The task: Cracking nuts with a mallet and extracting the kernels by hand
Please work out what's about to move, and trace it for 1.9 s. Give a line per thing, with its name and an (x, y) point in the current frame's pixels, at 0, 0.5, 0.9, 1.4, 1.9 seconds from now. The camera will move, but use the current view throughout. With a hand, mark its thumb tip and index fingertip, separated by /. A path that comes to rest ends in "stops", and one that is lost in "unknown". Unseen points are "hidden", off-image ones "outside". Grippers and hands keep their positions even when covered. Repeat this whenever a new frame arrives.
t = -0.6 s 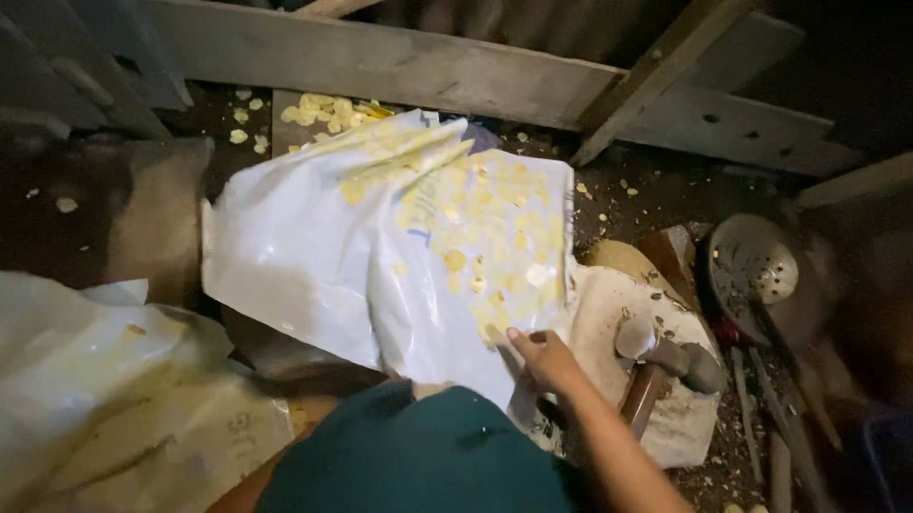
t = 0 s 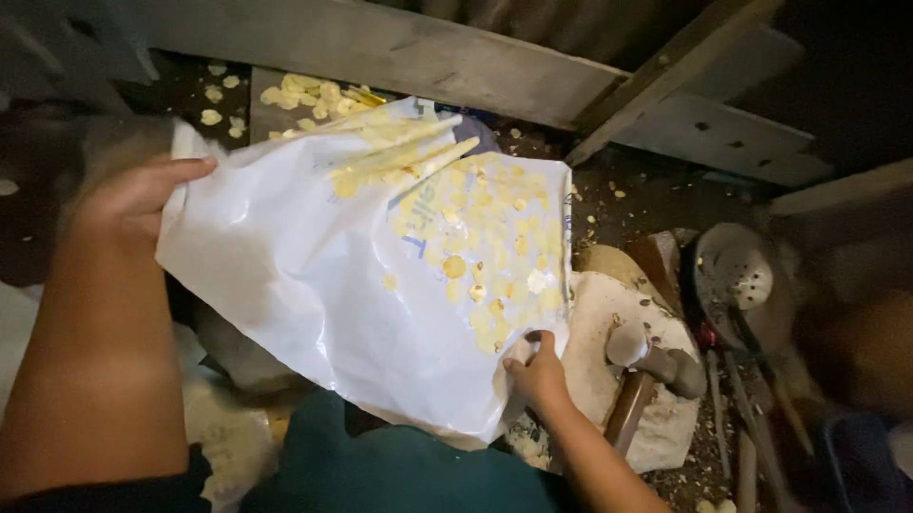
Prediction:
white plastic sheet with yellow chips: (378, 264) (241, 255) (284, 292) (288, 273) (362, 282)
left hand: (201, 159)/(212, 165) (9, 225)/outside (98, 303)/(85, 271) (124, 313)/(113, 293) (102, 287)/(116, 272)
right hand: (509, 361)/(530, 340) (515, 270)/(521, 247) (379, 426)/(358, 402) (450, 365)/(446, 310) (601, 380)/(614, 319)

